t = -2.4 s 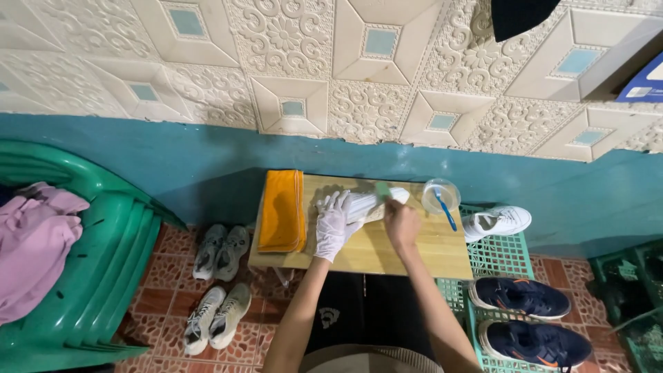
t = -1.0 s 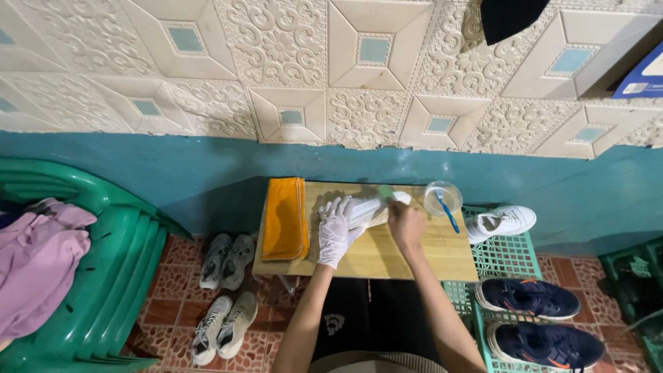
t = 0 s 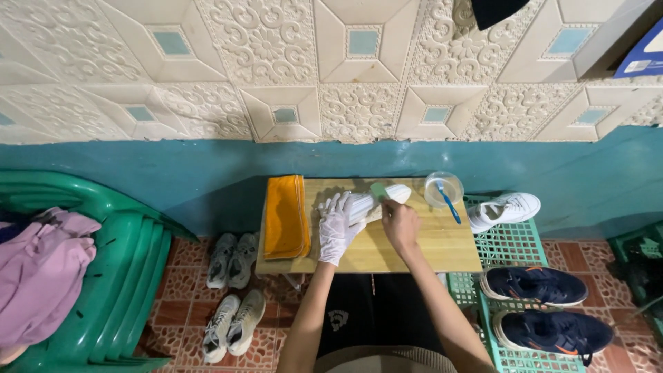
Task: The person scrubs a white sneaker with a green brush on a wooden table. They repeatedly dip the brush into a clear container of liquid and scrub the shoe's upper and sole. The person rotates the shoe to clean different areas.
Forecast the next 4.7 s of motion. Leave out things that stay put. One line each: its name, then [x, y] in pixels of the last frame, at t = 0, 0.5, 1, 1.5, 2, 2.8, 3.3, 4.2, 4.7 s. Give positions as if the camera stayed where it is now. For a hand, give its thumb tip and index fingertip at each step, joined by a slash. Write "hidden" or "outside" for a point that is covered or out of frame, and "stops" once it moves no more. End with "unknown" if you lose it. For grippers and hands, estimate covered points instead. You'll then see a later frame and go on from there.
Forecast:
green scrub brush: [381, 196] [383, 195] [384, 193] [384, 193] [385, 192] [389, 190] [388, 191] [390, 191] [394, 189]
right hand: [384, 205]/[382, 204] [386, 205]/[384, 203] [387, 202]/[384, 200] [387, 203]/[385, 201] [387, 205]/[383, 203] [391, 201]/[389, 199] [389, 202]/[387, 200] [393, 201]/[392, 198] [397, 195]/[395, 194]

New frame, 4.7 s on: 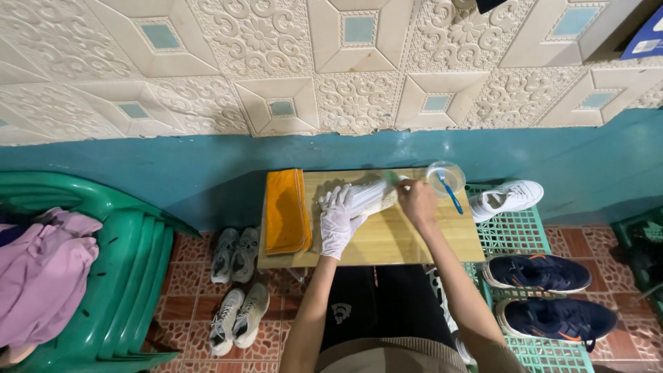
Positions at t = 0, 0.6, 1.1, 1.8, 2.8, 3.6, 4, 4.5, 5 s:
green scrub brush: [394, 181] [404, 175] [405, 174] [390, 185] [395, 180] [386, 187] [406, 176] [449, 175] [449, 178]
right hand: [397, 187]/[394, 186] [409, 182]/[406, 181] [409, 182]/[407, 181] [392, 194]/[389, 192] [397, 189]/[394, 186] [390, 197]/[387, 194] [409, 186]/[409, 184] [458, 179]/[456, 178] [457, 183]/[453, 182]

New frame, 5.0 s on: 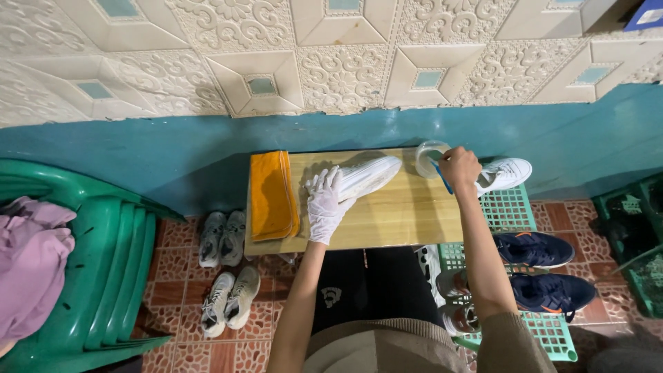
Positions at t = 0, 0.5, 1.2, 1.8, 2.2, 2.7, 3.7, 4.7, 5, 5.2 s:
green scrub brush: [437, 156] [380, 171] [357, 183] [372, 174] [380, 166] [395, 162] [400, 179] [379, 176] [374, 174] [360, 177]
left hand: [354, 199]/[340, 172] [352, 200]/[338, 171] [353, 201]/[338, 172] [352, 201]/[338, 173] [352, 202]/[338, 171] [361, 196]/[350, 167] [388, 171]/[399, 160] [338, 184]/[338, 173] [337, 176]/[337, 166] [336, 176]/[335, 169]
right hand: [446, 162]/[442, 160] [387, 183]/[383, 178] [364, 195]/[359, 192] [376, 187]/[374, 182] [383, 177]/[381, 174] [398, 175]/[396, 170] [400, 192]/[399, 185] [381, 188]/[380, 182] [375, 187]/[374, 181] [363, 192]/[360, 186]

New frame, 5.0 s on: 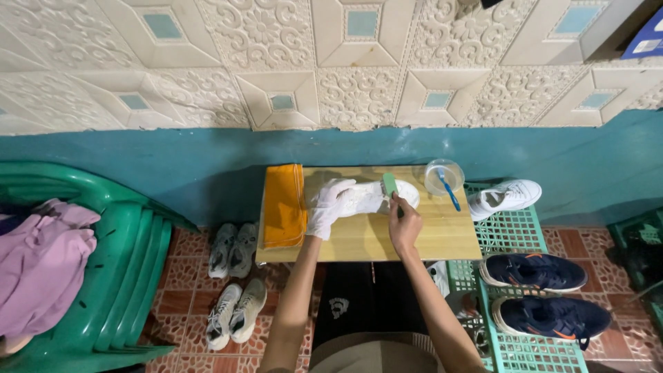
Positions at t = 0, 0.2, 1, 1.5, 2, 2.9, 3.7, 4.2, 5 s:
green scrub brush: [392, 189] [378, 191] [363, 190] [373, 185] [374, 185] [369, 190] [371, 183] [372, 182] [365, 186]
left hand: [355, 190]/[356, 181] [354, 190]/[353, 183] [340, 173]/[350, 177] [346, 175]/[351, 169] [366, 207]/[348, 174] stops
right hand: [392, 202]/[391, 196] [380, 206]/[377, 200] [379, 201]/[370, 194] [383, 191]/[381, 185] [383, 190]/[382, 183] [377, 195]/[377, 187] [380, 188]/[380, 179] [382, 187]/[381, 177] [376, 192]/[374, 182]

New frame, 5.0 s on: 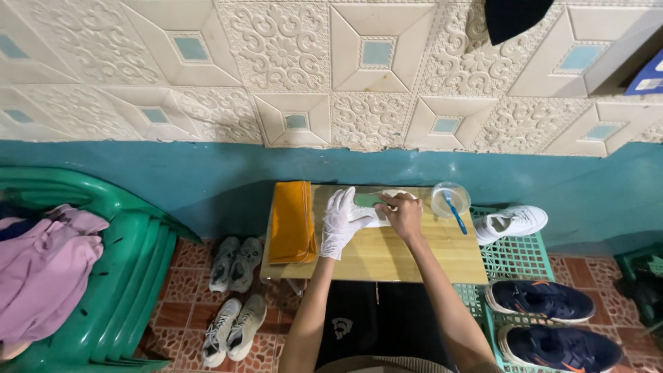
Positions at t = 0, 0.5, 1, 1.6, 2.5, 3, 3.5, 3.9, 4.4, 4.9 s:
green scrub brush: [371, 201] [368, 197] [365, 202] [362, 207] [367, 202] [368, 204] [372, 203] [366, 215] [369, 217] [376, 218]
right hand: [381, 207]/[380, 197] [376, 203]/[377, 194] [370, 208]/[372, 199] [368, 213]/[369, 204] [376, 208]/[375, 200] [378, 210]/[377, 202] [380, 210]/[382, 201] [372, 219]/[374, 210] [376, 225]/[379, 215] [380, 231]/[382, 220]

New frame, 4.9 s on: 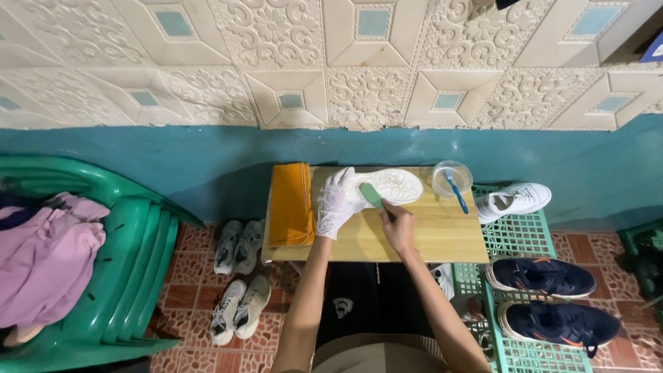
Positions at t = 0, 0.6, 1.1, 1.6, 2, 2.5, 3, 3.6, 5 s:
green scrub brush: [374, 198] [381, 192] [373, 196] [376, 194] [378, 191] [383, 190] [385, 191] [388, 194] [373, 190]
right hand: [379, 211]/[381, 200] [383, 205]/[387, 195] [377, 209]/[381, 198] [379, 208]/[383, 198] [381, 205]/[386, 195] [384, 203]/[390, 193] [387, 203]/[392, 193] [390, 205]/[394, 198] [373, 204]/[375, 196]

